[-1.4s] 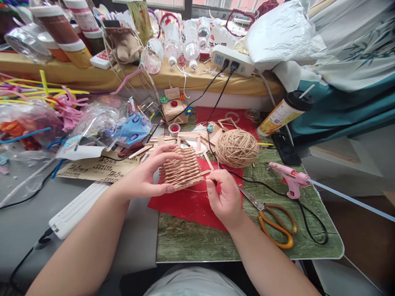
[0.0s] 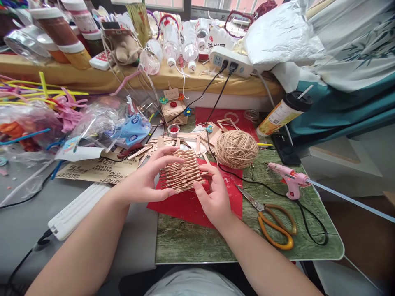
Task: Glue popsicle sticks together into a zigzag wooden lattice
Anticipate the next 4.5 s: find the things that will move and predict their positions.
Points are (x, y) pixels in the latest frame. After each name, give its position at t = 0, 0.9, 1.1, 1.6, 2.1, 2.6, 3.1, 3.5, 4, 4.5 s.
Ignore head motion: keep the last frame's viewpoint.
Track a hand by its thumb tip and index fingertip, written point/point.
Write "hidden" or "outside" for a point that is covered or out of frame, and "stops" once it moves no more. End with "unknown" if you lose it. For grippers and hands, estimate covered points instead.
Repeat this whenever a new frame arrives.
woven popsicle stick lattice: (183, 170) (183, 170) (182, 170) (181, 170) (181, 169) (181, 170) (182, 172) (183, 186) (184, 190) (181, 183)
strand of jute twine: hidden (201, 192) (197, 192) (216, 165) (216, 165) (217, 168) (199, 192) (208, 189) (210, 187) (209, 191)
left hand: (176, 193)/(184, 164) (175, 191)/(182, 163) (175, 191)/(182, 162) (175, 191)/(182, 163) (174, 191)/(182, 162) (174, 190)/(181, 161) (174, 194)/(182, 164) (173, 192)/(181, 170) (173, 190)/(180, 171) (170, 176)/(175, 166)
right hand: (196, 182)/(199, 169) (212, 179)/(204, 178) (205, 189)/(198, 179) (193, 194)/(184, 188) (194, 192)/(184, 188) (192, 197)/(182, 190) (207, 187)/(209, 190) (213, 183)/(214, 186) (214, 179)/(212, 177) (227, 181)/(219, 192)

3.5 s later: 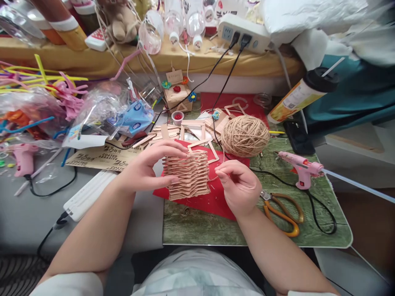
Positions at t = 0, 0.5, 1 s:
left hand: (178, 180)/(186, 158) (177, 178)/(184, 159) (174, 164)/(179, 154)
right hand: (219, 171)/(220, 174) (221, 167)/(218, 165) (234, 170)/(225, 180)

